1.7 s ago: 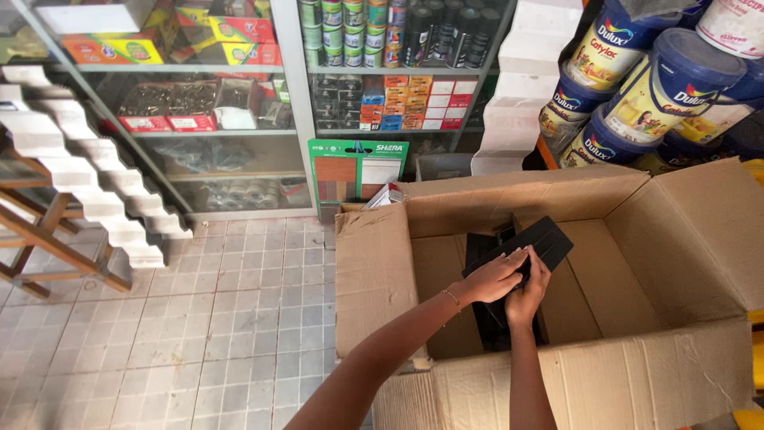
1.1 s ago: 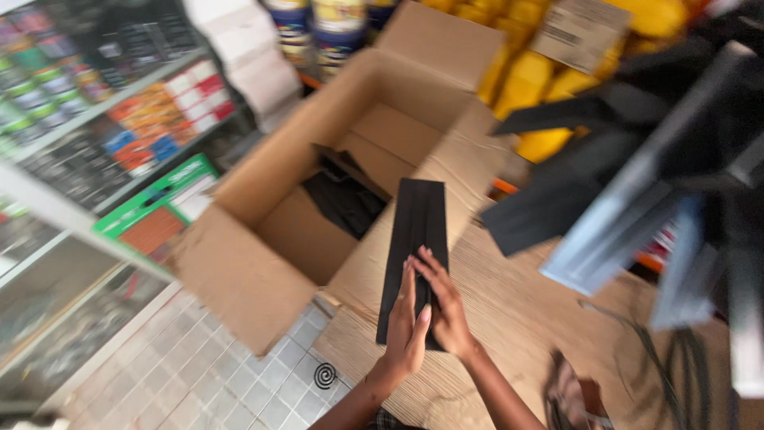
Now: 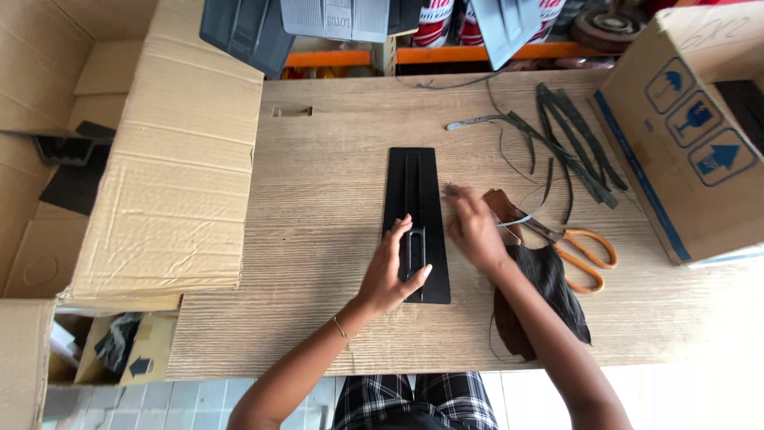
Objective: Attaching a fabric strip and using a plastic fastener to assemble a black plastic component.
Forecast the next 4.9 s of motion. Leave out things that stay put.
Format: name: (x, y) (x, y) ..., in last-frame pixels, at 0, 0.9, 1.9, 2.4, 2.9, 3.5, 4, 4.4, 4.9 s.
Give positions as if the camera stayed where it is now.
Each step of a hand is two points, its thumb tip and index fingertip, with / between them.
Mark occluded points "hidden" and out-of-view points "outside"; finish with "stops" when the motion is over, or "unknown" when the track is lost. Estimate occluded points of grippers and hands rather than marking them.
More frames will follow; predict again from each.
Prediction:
brown and black cloth: (534, 284) (543, 300) (547, 279) (550, 291) (534, 268) (527, 256) (507, 223) (513, 250) (527, 255)
left hand: (429, 269)/(405, 220) (425, 287)/(421, 213) (429, 281)/(429, 220) (430, 279)/(429, 218) (429, 281)/(429, 219) (437, 282)/(424, 216) (437, 282)/(424, 221) (436, 282)/(422, 223) (433, 289)/(424, 223)
right hand: (452, 221)/(437, 197) (451, 283)/(436, 260) (453, 274)/(440, 242) (457, 301)/(435, 281) (443, 251)/(433, 225) (446, 233)/(432, 200) (453, 175)/(433, 152) (465, 205)/(440, 189) (444, 266)/(435, 229)

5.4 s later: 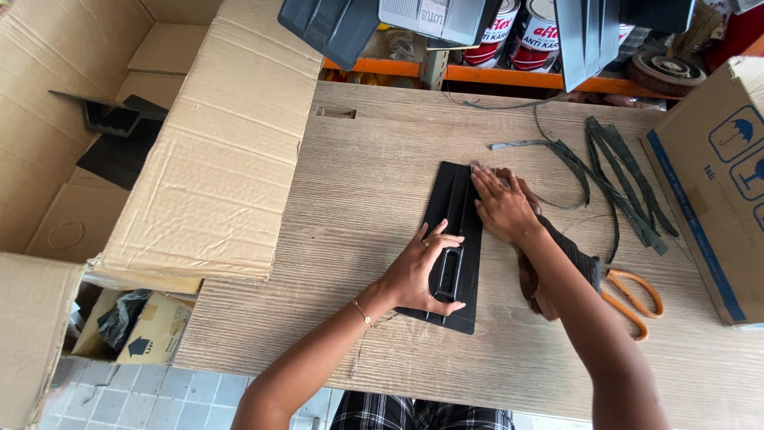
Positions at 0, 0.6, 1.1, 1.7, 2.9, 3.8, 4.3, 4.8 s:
brown and black cloth: (544, 248) (572, 272) (557, 307) (557, 310) (566, 298) (565, 298) (572, 300) (573, 302)
right hand: (477, 201)/(475, 172) (491, 259)/(474, 239) (481, 348)/(459, 330) (463, 344)/(448, 317) (467, 316)/(462, 313) (471, 329)/(470, 331) (481, 319)/(472, 314) (481, 316)/(466, 305)

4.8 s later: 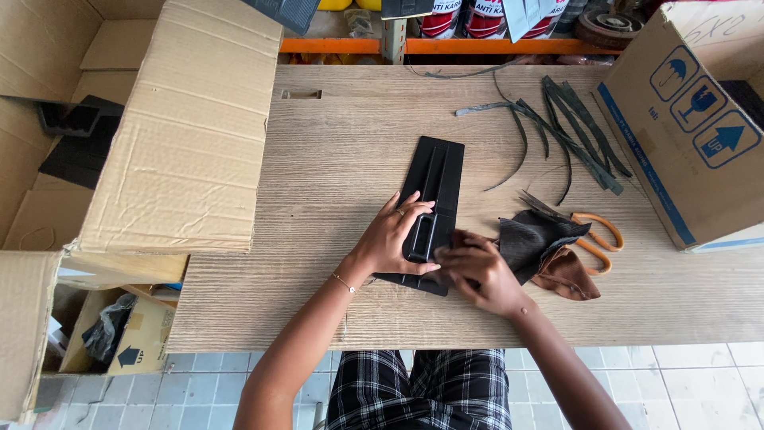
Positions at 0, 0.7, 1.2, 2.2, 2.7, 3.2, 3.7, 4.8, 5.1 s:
brown and black cloth: (534, 251) (539, 248) (530, 232) (505, 241) (508, 240) (511, 240) (508, 219) (513, 221) (505, 213)
left hand: (436, 272)/(429, 207) (434, 275)/(429, 214) (436, 277)/(433, 217) (433, 282)/(433, 209) (432, 281)/(428, 212) (437, 281)/(419, 195) (438, 281)/(425, 197) stops
right hand: (454, 274)/(440, 265) (452, 237)/(437, 218) (459, 178)/(452, 154) (440, 242)/(423, 228) (442, 244)/(424, 226) (445, 234)/(434, 205) (444, 177)/(438, 175) (430, 199)/(437, 195) (422, 167)/(440, 149)

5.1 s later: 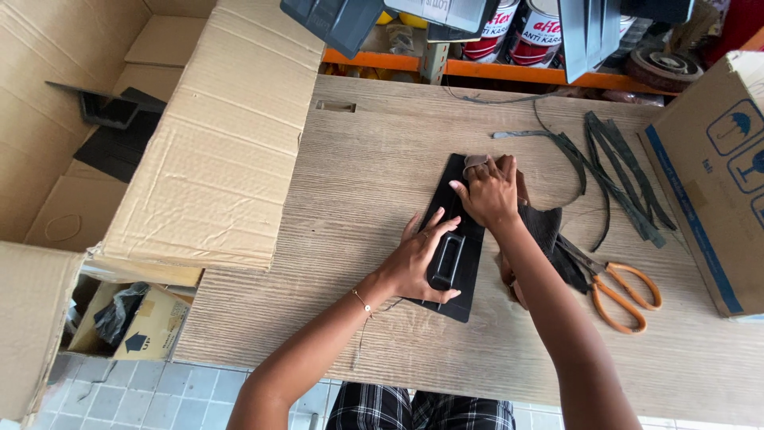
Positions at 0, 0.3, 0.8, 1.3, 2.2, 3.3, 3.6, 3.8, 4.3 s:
brown and black cloth: (534, 236) (534, 236) (530, 235) (541, 241) (526, 226) (526, 224) (538, 235) (545, 242) (550, 290)
right hand: (450, 182)/(471, 164) (457, 184)/(470, 163) (452, 178)/(472, 161) (462, 213)/(464, 195) (450, 170)/(450, 154) (457, 166)/(455, 153) (474, 183)/(484, 161) (472, 219)/(482, 189) (461, 321)/(454, 294)

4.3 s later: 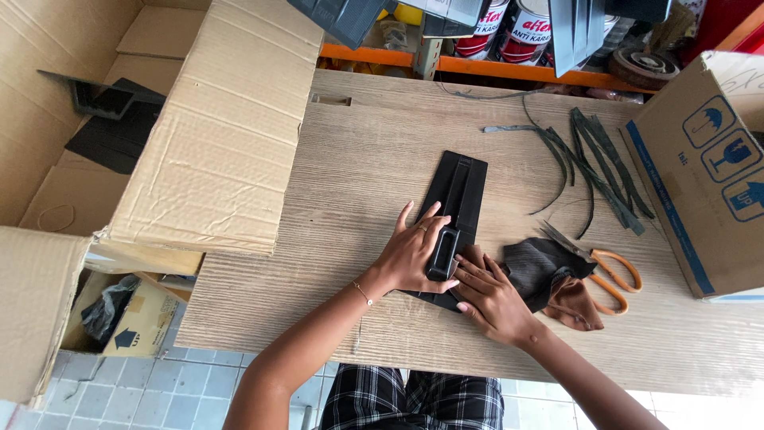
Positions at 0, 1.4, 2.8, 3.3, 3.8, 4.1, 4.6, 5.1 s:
black plastic trowel: (449, 227) (450, 229) (453, 228) (467, 239) (466, 254) (458, 260) (462, 251) (445, 252)
brown and black cloth: (541, 277) (535, 257) (532, 229) (554, 263) (590, 335) (584, 356) (580, 339) (541, 294)
orange-handled scissors: (593, 266) (593, 266) (593, 266) (614, 275) (631, 307) (612, 291) stops
left hand: (457, 288)/(442, 217) (457, 288)/(447, 219) (453, 288)/(450, 219) (431, 282)/(463, 218) (405, 227)/(435, 218) (406, 202)/(401, 184) (465, 204)/(430, 164) (470, 211)/(461, 158)
right hand: (457, 307)/(450, 283) (493, 194)/(482, 178) (483, 175)/(480, 164) (491, 211)/(487, 201) (511, 273)/(505, 251) (502, 306)/(487, 283) (494, 268)/(483, 252) (463, 237)/(460, 216)

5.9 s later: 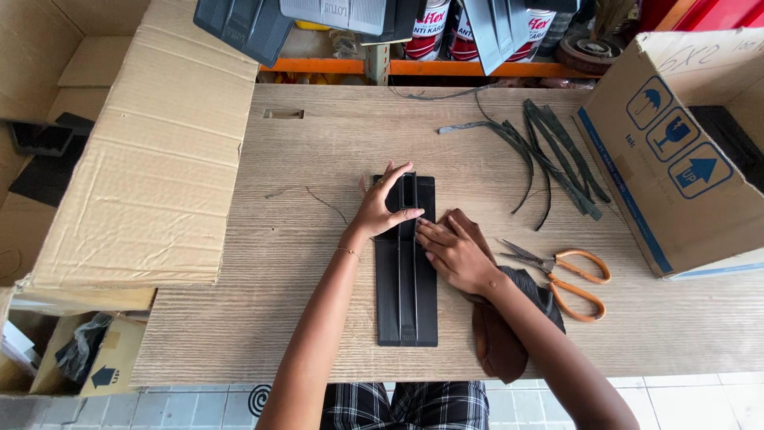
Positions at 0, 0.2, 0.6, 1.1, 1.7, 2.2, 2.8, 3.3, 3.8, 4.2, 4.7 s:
brown and black cloth: (505, 301) (493, 289) (478, 269) (470, 256) stops
right hand: (427, 256)/(416, 232) (430, 241)/(419, 219) (430, 205)/(423, 187) (423, 199)/(423, 168) (429, 193)/(425, 169) (431, 197)/(424, 173) (434, 195)/(426, 180) (425, 200)/(418, 176) (430, 196)/(427, 177) (427, 197)/(420, 173) (427, 198)/(422, 179)

